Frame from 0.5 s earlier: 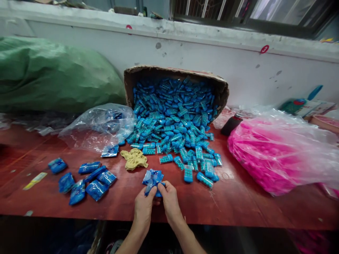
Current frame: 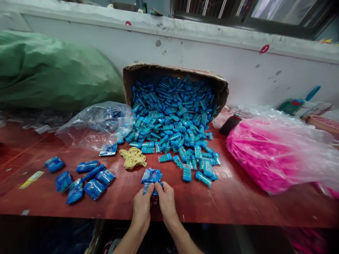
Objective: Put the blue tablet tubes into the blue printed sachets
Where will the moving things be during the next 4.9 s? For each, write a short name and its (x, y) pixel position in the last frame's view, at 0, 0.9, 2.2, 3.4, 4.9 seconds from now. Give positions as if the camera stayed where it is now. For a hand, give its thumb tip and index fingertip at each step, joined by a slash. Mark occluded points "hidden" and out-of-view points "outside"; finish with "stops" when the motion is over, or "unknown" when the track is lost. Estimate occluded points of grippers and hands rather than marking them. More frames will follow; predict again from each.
blue printed sachet: (151, 188) (151, 189) (152, 189) (154, 188) (158, 195)
blue tablet tube: (187, 172) (166, 186) (163, 192) (166, 190) (162, 200)
left hand: (155, 184)/(155, 188) (147, 184)/(149, 192) (147, 182)/(147, 189) (152, 182)/(151, 184) (157, 192)/(161, 191)
right hand: (155, 182)/(156, 191) (168, 189)/(169, 181) (166, 197)/(164, 188) (168, 194)/(170, 187) (164, 204)/(160, 181)

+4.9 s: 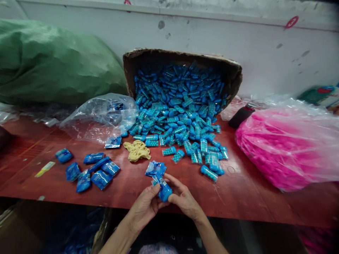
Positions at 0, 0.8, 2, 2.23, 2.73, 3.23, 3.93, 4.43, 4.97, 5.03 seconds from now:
blue printed sachet: (162, 188) (161, 188) (158, 186) (159, 185) (160, 189) (101, 168) (98, 168) stops
left hand: (161, 185)/(164, 184) (160, 184)/(163, 181) (161, 181)/(167, 187) (161, 181)/(165, 191) (160, 183)/(164, 186) (100, 164)/(86, 162) (149, 176)/(148, 167) (154, 176)/(151, 167) (155, 170)/(150, 165) (155, 170)/(153, 169)
right hand: (167, 198)/(164, 175) (164, 199)/(167, 176) (168, 184)/(167, 175) (165, 186)/(163, 179) (163, 192)/(164, 178) (149, 164)/(151, 157) (159, 172)/(158, 169) (160, 172)/(159, 170) (162, 173)/(159, 171) (161, 175)/(158, 170)

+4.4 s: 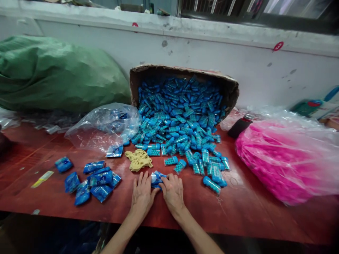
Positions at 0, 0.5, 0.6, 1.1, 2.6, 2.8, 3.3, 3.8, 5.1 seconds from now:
blue printed sachet: (157, 179) (159, 180) (159, 180) (160, 183) (143, 185) (152, 185) (156, 186) (158, 186) (161, 191)
left hand: (156, 187)/(153, 177) (158, 181)/(152, 176) (158, 181)/(156, 179) (160, 181)/(160, 184) (144, 183)/(143, 184) (151, 184)/(151, 184) (159, 185)/(158, 187) (162, 182)/(161, 184) (163, 189)/(162, 192)
right hand: (162, 183)/(161, 181) (165, 185)/(162, 182) (164, 186)/(161, 181) (163, 180)/(161, 184) (159, 183)/(157, 177) (158, 182)/(157, 184) (162, 184)/(163, 190) (166, 182)/(166, 190) (167, 186)/(168, 176)

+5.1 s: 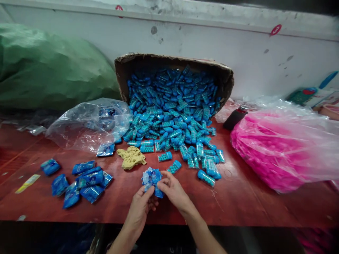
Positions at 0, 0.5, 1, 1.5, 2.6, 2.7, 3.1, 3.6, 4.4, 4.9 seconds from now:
blue printed sachet: (154, 188) (155, 192) (154, 192) (152, 187) (152, 185) (152, 184) (157, 191) (158, 196) stops
blue tablet tube: (174, 167) (174, 167) (177, 165) (169, 175) (167, 192) (167, 191) (166, 195) (161, 202) (162, 199) hidden
left hand: (155, 186)/(155, 189) (152, 185)/(151, 194) (152, 189)/(152, 192) (147, 186)/(149, 193) (147, 185)/(149, 190) (146, 184)/(149, 188) (151, 184)/(151, 185) (154, 187)/(156, 187) (160, 194)/(165, 195) (161, 192)/(165, 191)
right hand: (160, 183)/(161, 172) (159, 185)/(161, 176) (167, 179)/(163, 169) (174, 179)/(171, 174) (173, 200)/(167, 189) (173, 200)/(166, 190) (170, 200)/(167, 190) (162, 203)/(162, 188) (163, 205)/(163, 180) (164, 199)/(163, 182)

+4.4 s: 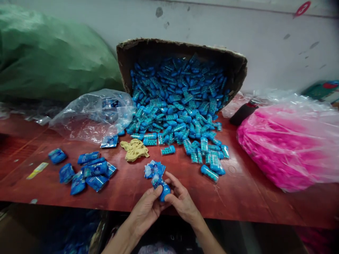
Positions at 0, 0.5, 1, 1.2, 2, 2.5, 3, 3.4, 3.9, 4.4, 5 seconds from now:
blue printed sachet: (162, 188) (160, 186) (159, 184) (160, 187) (157, 194) (159, 189) stops
left hand: (162, 187)/(167, 188) (163, 185)/(167, 184) (159, 182)/(165, 190) (154, 179)/(156, 182) (159, 186)/(162, 183) (162, 188)/(164, 185) (162, 188)/(164, 188) (153, 181)/(154, 180) (149, 179)/(151, 183) (158, 186)/(161, 186) (157, 187)/(162, 191)
right hand: (164, 198)/(165, 174) (166, 192)/(165, 175) (166, 186)/(164, 177) (165, 188)/(164, 178) (156, 207)/(163, 182) (165, 195)/(165, 180) (165, 194)/(164, 180) (165, 189)/(165, 182) (161, 193)/(162, 184) (159, 201)/(164, 182) (159, 201)/(160, 182)

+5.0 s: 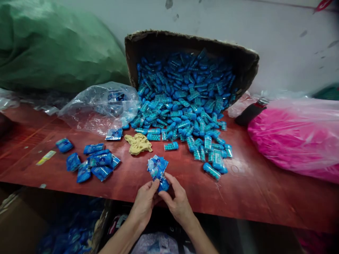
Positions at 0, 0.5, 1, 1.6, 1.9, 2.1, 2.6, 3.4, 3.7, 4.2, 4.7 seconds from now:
blue printed sachet: (161, 181) (167, 176) (164, 178) (163, 180) (162, 183) (162, 181) (163, 186) (133, 172) (120, 166) stops
left hand: (160, 180)/(164, 184) (139, 148)/(135, 140) (163, 178)/(164, 181) (159, 173)/(161, 172) (157, 172)/(159, 171) (161, 175)/(162, 175) (163, 183)/(167, 182) unknown
right hand: (162, 193)/(163, 175) (171, 182)/(169, 177) (167, 183)/(165, 177) (164, 185)/(164, 178) (163, 186)/(164, 179) (163, 191)/(163, 177) (165, 198)/(167, 176) (166, 179)/(164, 170) (160, 165)/(159, 161) (157, 167)/(158, 158) (147, 151)/(145, 152)

